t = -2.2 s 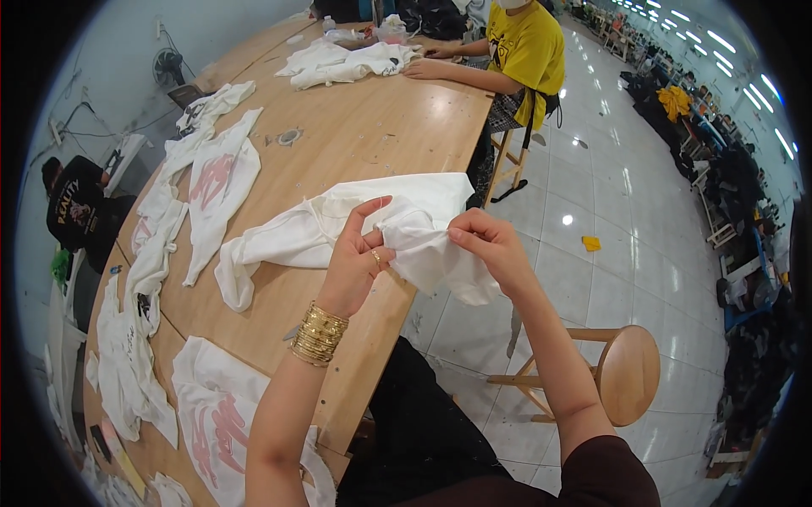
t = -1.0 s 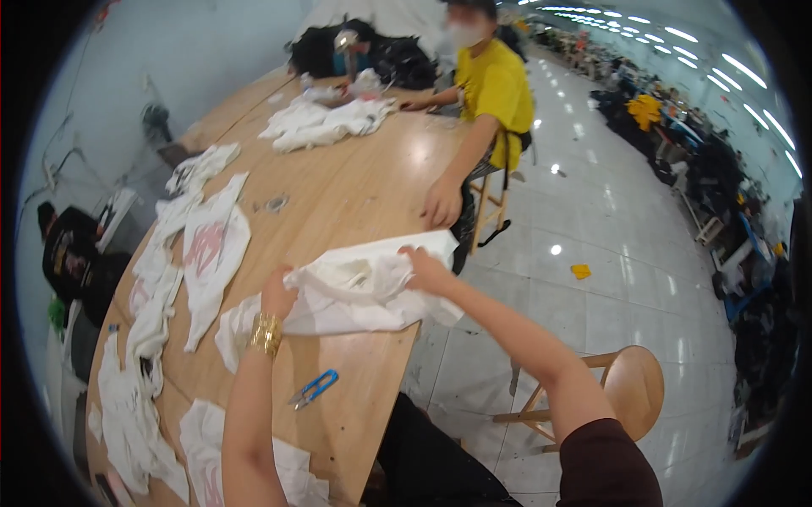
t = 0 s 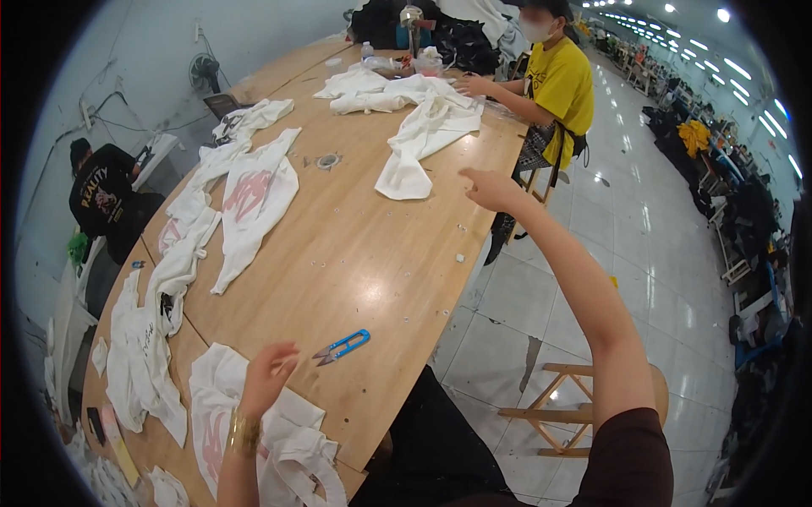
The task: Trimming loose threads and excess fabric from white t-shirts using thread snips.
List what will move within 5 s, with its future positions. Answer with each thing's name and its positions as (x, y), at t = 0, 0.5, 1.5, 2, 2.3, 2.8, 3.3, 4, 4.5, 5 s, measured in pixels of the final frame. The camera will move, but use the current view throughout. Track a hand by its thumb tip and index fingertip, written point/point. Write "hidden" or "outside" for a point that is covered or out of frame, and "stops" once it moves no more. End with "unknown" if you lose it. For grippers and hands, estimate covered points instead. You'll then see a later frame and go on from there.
white t-shirt with pink lettering: (260, 428) (260, 428) (246, 441) (255, 426) (242, 436) (220, 438) (256, 413) (253, 440) (262, 453) (262, 439)
blue thread snips: (343, 346) (343, 346) (414, 248) (407, 294) (436, 267) (356, 386) (347, 400) (355, 459) (362, 452) (372, 461)
left hand: (294, 362)/(292, 346) (252, 474)/(253, 466) (337, 456)/(313, 441) (340, 448)/(319, 434) (332, 459)/(323, 443) (302, 481)/(306, 471) (339, 394)/(336, 385) (334, 449)/(329, 437) (343, 450)/(336, 461) (348, 469)/(346, 467)
right hand: (469, 194)/(463, 171) (381, 273)/(372, 250) (419, 245)/(422, 235) (416, 293)/(416, 284) (439, 258)/(433, 257) (365, 377)/(367, 371) (358, 388)/(358, 382) (357, 451)/(356, 437) (364, 450)/(368, 440) (370, 461)/(375, 454)

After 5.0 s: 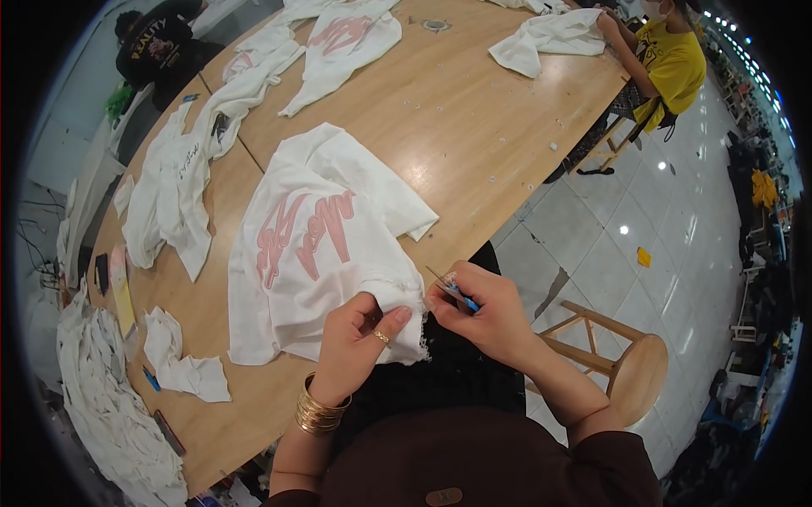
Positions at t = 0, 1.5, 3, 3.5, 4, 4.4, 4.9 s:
blue thread snips: (457, 294) (452, 313) (468, 308) (442, 327) (443, 317) (440, 296) (446, 267)
left hand: (405, 310)/(398, 310) (409, 309)/(406, 295) (415, 313)/(411, 296) (400, 307)/(401, 295) (393, 309)/(391, 290) (407, 320)/(401, 297) (390, 301)/(392, 284)
right hand: (433, 304)/(440, 298) (441, 311)/(448, 313) (447, 311)/(454, 302) (439, 324)/(434, 306) (428, 329)/(429, 311) (423, 304)/(431, 289) (417, 284)/(420, 284)

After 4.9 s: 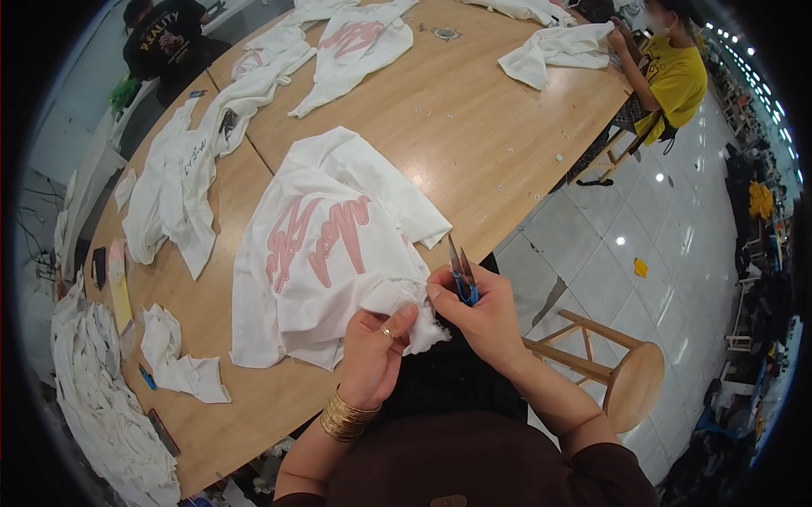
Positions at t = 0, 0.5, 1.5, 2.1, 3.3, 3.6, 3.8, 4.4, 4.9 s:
blue thread snips: (462, 274) (463, 315) (450, 327) (432, 318) (436, 322) (435, 322) (436, 320) stops
left hand: (406, 305)/(406, 289) (413, 314)/(410, 297) (411, 320)/(403, 300) (412, 320)/(405, 301) (405, 316)/(396, 294) stops
right hand: (433, 289)/(435, 289) (436, 312)/(444, 303) (447, 342)/(452, 340) (444, 320)/(445, 355) (454, 326)/(457, 357) (453, 327)/(456, 352) (446, 335)/(455, 340) (443, 328)/(448, 332) (442, 330)/(456, 329)

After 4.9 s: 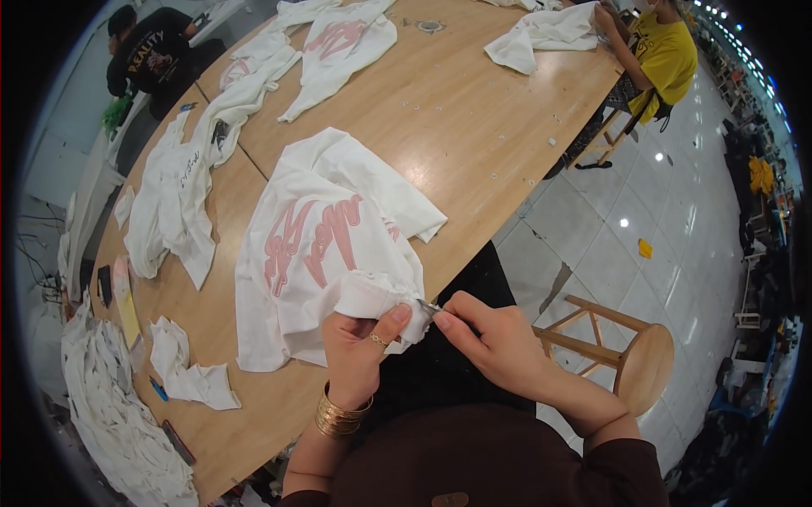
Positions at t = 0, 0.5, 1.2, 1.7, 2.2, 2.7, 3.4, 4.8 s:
right hand: (437, 323)/(453, 322) (438, 327)/(459, 322) (441, 332)/(460, 331) (440, 332)/(468, 330) (441, 324)/(460, 327) (436, 324)/(458, 322) (441, 319)/(453, 323) (450, 335)/(461, 329)

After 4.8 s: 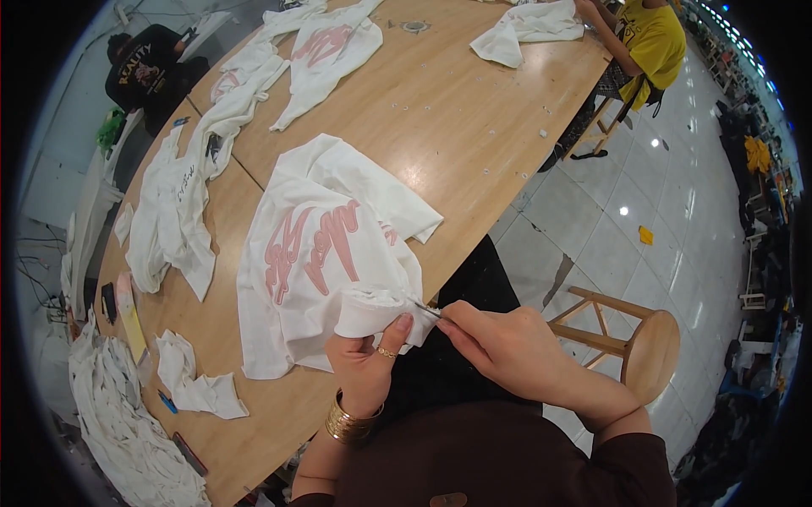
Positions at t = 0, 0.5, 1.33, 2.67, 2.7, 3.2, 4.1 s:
blue thread snips: (431, 311) (425, 308) (428, 310) (454, 297) (452, 301) (447, 308) (438, 314)
right hand: (448, 332)/(458, 325) (437, 324)/(453, 324) (439, 323)/(464, 321) (429, 310)/(445, 290) (428, 312)/(443, 289) (438, 317)/(440, 295) (448, 332)/(454, 322)

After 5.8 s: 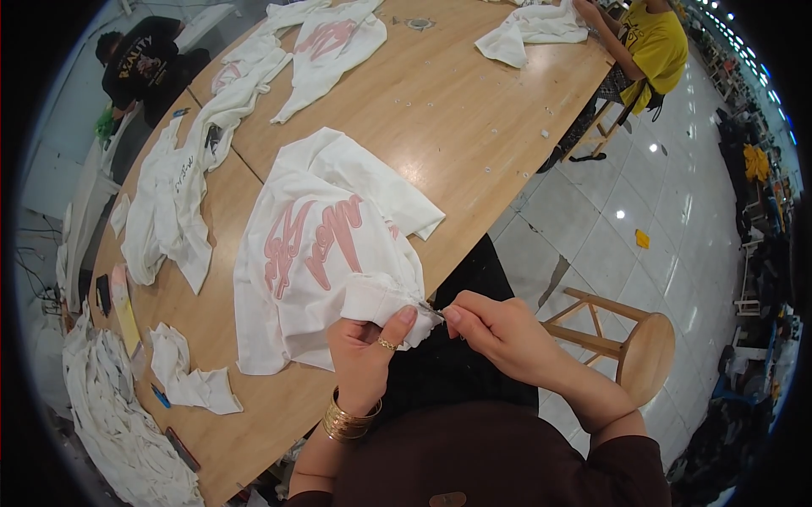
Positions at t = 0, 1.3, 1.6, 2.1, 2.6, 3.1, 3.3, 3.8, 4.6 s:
blue thread snips: (434, 312) (426, 304) (424, 303) (424, 307) (421, 307) (420, 306) (421, 311) (425, 315) (409, 311)
right hand: (449, 315)/(459, 324) (441, 311)/(451, 319) (439, 310)/(451, 317) (444, 314)/(456, 324) (440, 308)/(449, 327) (435, 310)/(443, 323) (436, 311)/(445, 324) (436, 312)/(449, 319) (421, 313)/(436, 321)

